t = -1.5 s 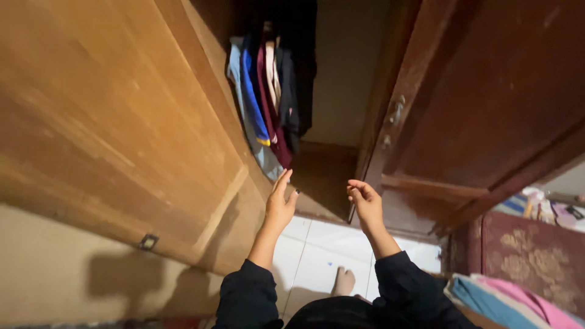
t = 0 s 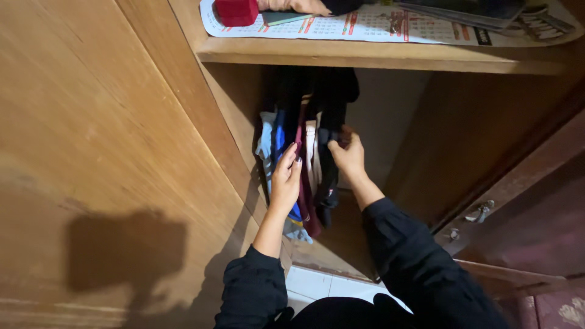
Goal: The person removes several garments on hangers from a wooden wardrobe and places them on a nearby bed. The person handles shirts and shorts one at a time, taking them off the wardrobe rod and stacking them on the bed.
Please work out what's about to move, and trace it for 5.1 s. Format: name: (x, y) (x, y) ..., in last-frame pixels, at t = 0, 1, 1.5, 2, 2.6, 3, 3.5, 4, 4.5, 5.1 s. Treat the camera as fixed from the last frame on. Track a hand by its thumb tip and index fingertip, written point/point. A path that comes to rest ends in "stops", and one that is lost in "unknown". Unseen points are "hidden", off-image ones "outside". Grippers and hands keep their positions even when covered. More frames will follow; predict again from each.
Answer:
black shorts on hanger: (335, 146) (388, 206) (429, 244) (454, 271) (416, 310) outside outside outside outside outside
left hand: (298, 160)/(295, 145) (322, 183)/(324, 163) (350, 193)/(348, 176) (373, 209)/(370, 203) (358, 240)/(358, 230) (401, 277)/(404, 268) (481, 314)/(489, 300) outside outside outside
right hand: (331, 140)/(342, 131) (412, 208)/(411, 197) (478, 255)/(472, 243) (481, 272)/(474, 259) outside/(514, 314) outside outside outside outside outside

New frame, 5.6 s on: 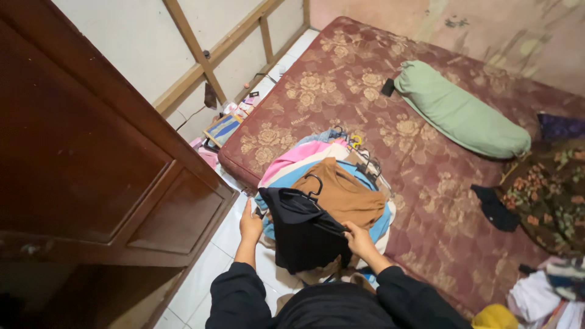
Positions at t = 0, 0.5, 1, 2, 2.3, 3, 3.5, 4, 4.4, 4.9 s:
black shorts on hanger: (306, 230) (325, 209) (336, 200) (352, 190) stops
left hand: (256, 213)/(249, 196) (289, 192)/(277, 177) (299, 188)/(285, 172) (208, 285)/(178, 285) outside outside outside outside outside outside
right hand: (343, 232)/(340, 224) (360, 190)/(357, 183) (383, 173)/(384, 159) (251, 227)/(245, 222) (200, 276)/(193, 271) outside outside outside outside outside

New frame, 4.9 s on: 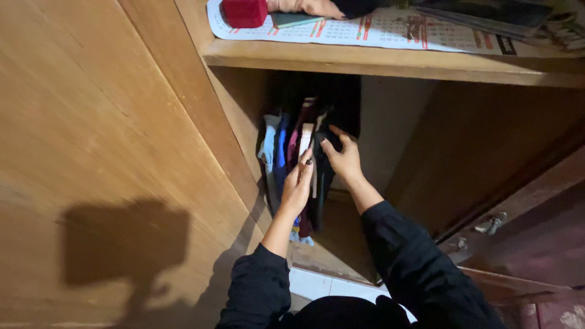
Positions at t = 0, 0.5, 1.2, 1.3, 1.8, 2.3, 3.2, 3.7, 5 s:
black trousers on hanger: (327, 155) (337, 159) (363, 168) (367, 188) (400, 261) (426, 306) outside outside outside
left hand: (309, 163)/(310, 149) (308, 161)/(314, 150) (324, 164)/(326, 151) (330, 168)/(330, 150) (366, 193)/(368, 168) (424, 261)/(425, 254) outside outside (549, 314)/outside
right hand: (323, 140)/(331, 126) (342, 131)/(345, 131) (388, 173)/(388, 173) (400, 190)/(397, 189) (468, 278)/(456, 266) outside outside outside outside

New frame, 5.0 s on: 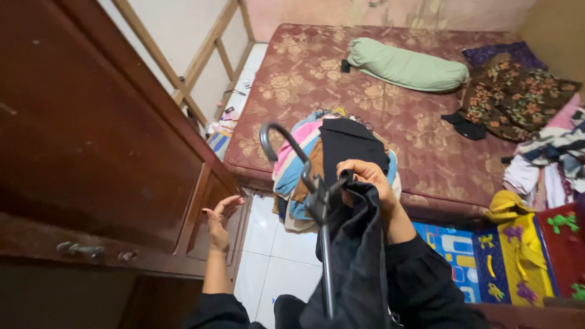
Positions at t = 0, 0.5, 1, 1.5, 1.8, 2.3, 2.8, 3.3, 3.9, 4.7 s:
black trousers on hanger: (355, 265) (389, 236) (468, 163) (405, 159) (365, 159) (348, 150) (367, 145) (353, 143) (353, 143) hidden
left hand: (205, 210)/(237, 197) (231, 177)/(260, 167) (288, 143)/(310, 134) (299, 130)/(319, 125) (294, 120)/(320, 119) (274, 132)/(291, 128) (295, 130)/(294, 127) (283, 178)/(274, 175) outside/(228, 326) outside
right hand: (355, 175)/(345, 181) (389, 162)/(379, 168) (453, 95)/(440, 103) (423, 95)/(415, 98) (412, 107)/(407, 106) (387, 121)/(383, 122) (387, 105)/(389, 100) (326, 124)/(320, 124) (257, 215)/(250, 219) (148, 286)/(141, 293)

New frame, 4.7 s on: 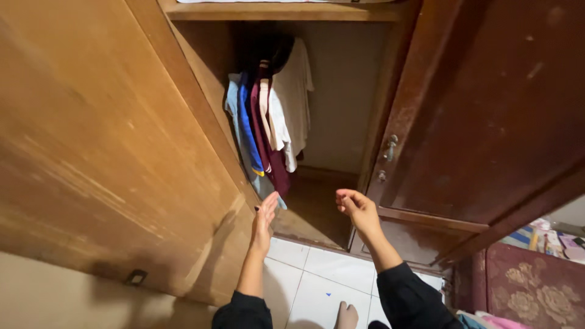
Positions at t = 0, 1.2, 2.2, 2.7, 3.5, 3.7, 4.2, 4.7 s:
white T-shirt with navy collar on hanger: (288, 105) (284, 125) (305, 141) (319, 178) (324, 211) (325, 210) (305, 208) (295, 227)
left hand: (256, 207)/(273, 194) (222, 122)/(245, 118) (234, 125)/(255, 120) (267, 146)/(267, 134) (278, 165)/(282, 157) (276, 163)/(280, 158) (242, 170)/(245, 167) (243, 189)/(245, 186)
right hand: (345, 199)/(339, 195) (266, 109)/(274, 102) (297, 111)/(300, 110) (338, 160)/(336, 157) (376, 178)/(369, 176) (373, 179)/(366, 176) (362, 192)/(362, 187) (339, 216)/(340, 205)

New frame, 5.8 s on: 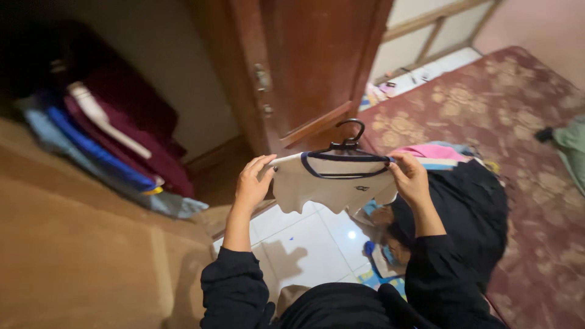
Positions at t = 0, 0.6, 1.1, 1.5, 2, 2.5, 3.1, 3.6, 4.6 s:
white T-shirt with navy collar on hanger: (331, 186) (419, 215) (418, 225) (414, 215) (436, 214) (481, 194) stops
left hand: (273, 170)/(273, 156) (373, 176)/(377, 171) (385, 176)/(390, 172) (384, 168)/(388, 164) (413, 164)/(416, 147) (433, 164)/(434, 146) (421, 176)/(413, 161) (366, 197)/(354, 183) (240, 237)/(220, 228)
right hand: (390, 163)/(389, 157) (481, 223)/(477, 208) (474, 235)/(474, 224) (464, 234)/(465, 223) (477, 219)/(477, 209) (546, 193)/(553, 177) (498, 171)/(498, 169) (428, 159)/(423, 155) (304, 166)/(298, 165)

